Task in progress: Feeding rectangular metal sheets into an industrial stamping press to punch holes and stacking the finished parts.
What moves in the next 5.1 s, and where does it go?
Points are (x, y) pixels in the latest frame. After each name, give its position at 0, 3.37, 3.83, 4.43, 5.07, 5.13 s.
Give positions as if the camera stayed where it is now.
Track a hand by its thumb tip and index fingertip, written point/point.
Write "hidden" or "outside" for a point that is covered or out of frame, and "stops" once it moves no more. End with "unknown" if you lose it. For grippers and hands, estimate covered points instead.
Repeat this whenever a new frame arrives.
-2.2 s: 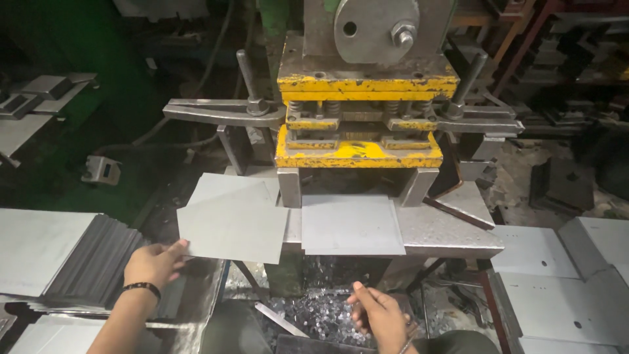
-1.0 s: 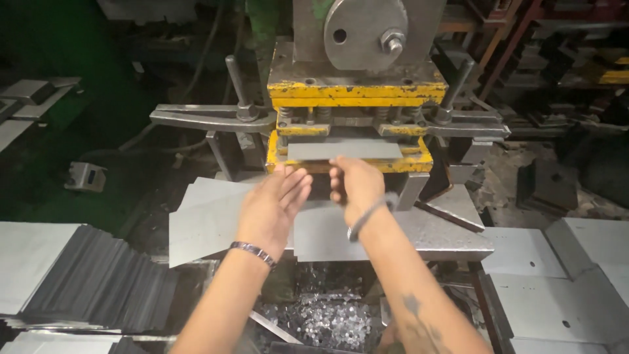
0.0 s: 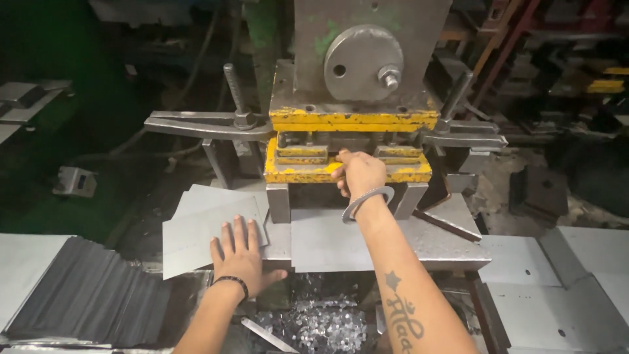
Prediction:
rectangular metal sheet: (348, 155) (328, 241) stops
rectangular metal sheet: (206, 241) (204, 239) (214, 220) (344, 175) (343, 159) (343, 159)
left hand: (284, 276)/(247, 220) (268, 273)/(244, 222) (245, 244)/(237, 239) (286, 187)/(288, 186) (244, 199)/(235, 198) (259, 221)/(238, 207)

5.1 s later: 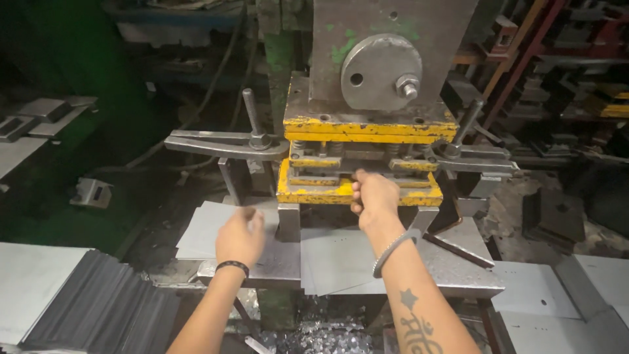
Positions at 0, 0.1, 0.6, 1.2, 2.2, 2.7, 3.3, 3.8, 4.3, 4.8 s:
rectangular metal sheet: (359, 178) (359, 177) (363, 165) (359, 170) (366, 274) stops
rectangular metal sheet: (218, 232) (218, 232) (218, 232) (218, 232) (231, 237) (231, 229) (313, 235) (360, 178) (369, 178) (362, 180)
left hand: (261, 213)/(251, 212) (275, 235)/(254, 220) (298, 261)/(258, 223) (300, 265)/(258, 224) (278, 284)/(258, 240) (255, 257)/(251, 234) (239, 212)/(254, 215) (301, 197)/(314, 200) (267, 226)/(272, 227) (293, 269)/(259, 234)
right hand: (357, 172)/(355, 176) (358, 172)/(356, 176) (364, 169)/(358, 178) (366, 170)/(369, 175) (375, 331)/(373, 341) unknown

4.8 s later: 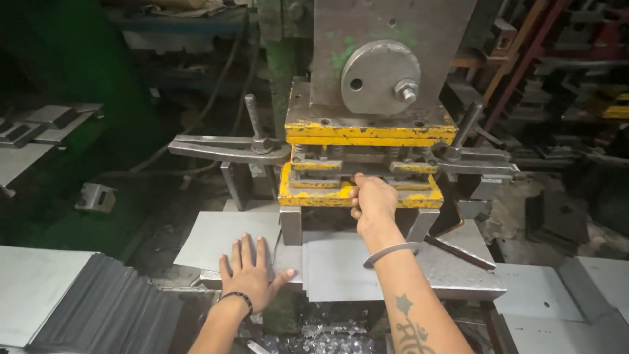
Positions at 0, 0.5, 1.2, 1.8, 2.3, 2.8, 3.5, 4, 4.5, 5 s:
rectangular metal sheet: (358, 181) (356, 177) (352, 192) (349, 270) stops
rectangular metal sheet: (224, 240) (224, 240) (224, 240) (223, 249) (219, 244) (281, 243) (359, 179) stops
left hand: (291, 271)/(257, 237) (297, 283)/(256, 236) (294, 293)/(256, 235) (249, 291)/(252, 255) (235, 267)/(241, 249) (212, 221)/(229, 218) (282, 218)/(294, 216) (280, 240)/(264, 224) (288, 293)/(267, 245) (282, 292)/(265, 237)
right hand: (359, 175)/(357, 179) (354, 174)/(348, 182) (360, 212)/(358, 218) (368, 328)/(369, 342) unknown

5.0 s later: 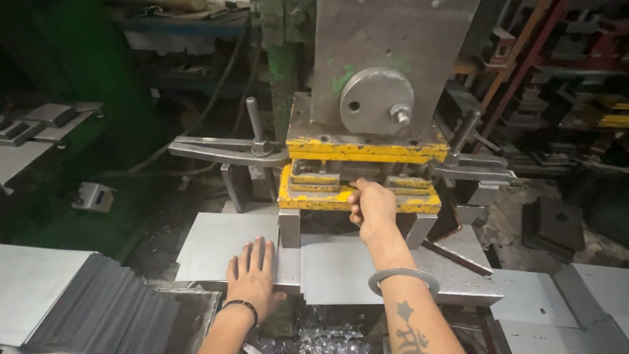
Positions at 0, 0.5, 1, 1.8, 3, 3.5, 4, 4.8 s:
rectangular metal sheet: (360, 185) (362, 212) (353, 268) (346, 270) (346, 270) (346, 270) (346, 270) hidden
rectangular metal sheet: (227, 246) (227, 246) (226, 246) (382, 229) (357, 185) (360, 182) (360, 184) (367, 257)
left hand: (283, 296)/(267, 241) (283, 297)/(267, 241) (278, 298)/(265, 248) (317, 223)/(329, 218) (252, 235)/(251, 231) (282, 275)/(252, 244) (291, 291)/(256, 247) (282, 294)/(261, 247)
right hand: (361, 179)/(353, 184) (368, 240)/(363, 247) (363, 303)/(359, 325) (360, 267)/(352, 255) (355, 181)/(349, 185) (360, 180)/(351, 185) (361, 181)/(351, 184) (372, 290)/(365, 304)

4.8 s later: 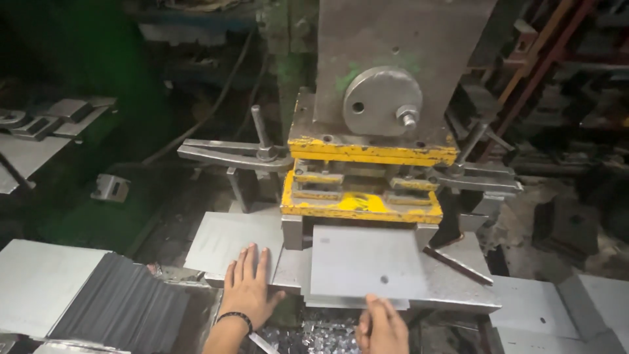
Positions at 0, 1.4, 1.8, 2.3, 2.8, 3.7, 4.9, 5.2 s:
rectangular metal sheet: (367, 262) (335, 276) (335, 276) (335, 276) (335, 276) (335, 276) hidden hidden
rectangular metal sheet: (233, 245) (231, 248) (330, 295) (367, 220) (361, 209) (363, 194) (357, 272) (355, 274)
left hand: (283, 294)/(263, 247) (239, 264)/(246, 245) (263, 234)/(272, 235) (303, 228)/(306, 219) (298, 220)/(307, 216) (284, 287)/(259, 249) (284, 301)/(261, 249) (273, 296)/(261, 255)
right hand: (371, 294)/(365, 307) (352, 308)/(343, 315) (331, 335)/(326, 322) (361, 243)/(351, 246) (357, 219)/(351, 222) (359, 194)/(351, 200) (355, 304)/(351, 312) (353, 300)/(348, 317)

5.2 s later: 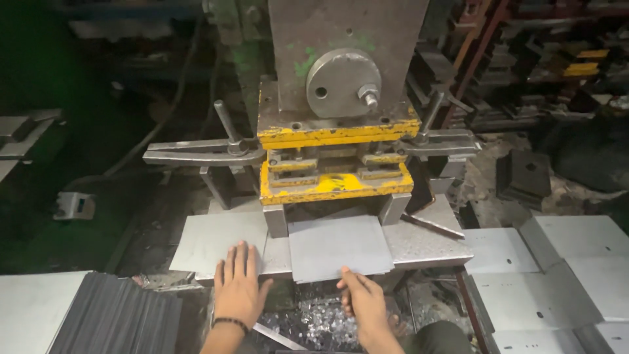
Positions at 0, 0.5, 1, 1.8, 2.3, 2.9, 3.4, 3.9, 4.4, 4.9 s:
rectangular metal sheet: (340, 247) (327, 247) stops
rectangular metal sheet: (218, 243) (215, 231) (219, 244) (231, 241) (209, 256) (347, 202) (338, 178) (341, 190) (338, 171) (340, 170)
left hand: (268, 281)/(251, 244) (223, 252)/(223, 236) (283, 267)/(273, 246) (213, 256)/(179, 263) (164, 279)/(173, 285) (285, 218)/(296, 224) (241, 218)/(251, 213) (270, 264)/(240, 236) stops
right hand: (346, 271)/(343, 287) (348, 274)/(343, 288) (347, 275)/(340, 290) (358, 283)/(352, 296) (354, 281)/(347, 294) (334, 248)/(327, 237) (313, 179)/(305, 184) (357, 207)/(353, 212) (335, 176)/(326, 180) (327, 170)/(323, 170)

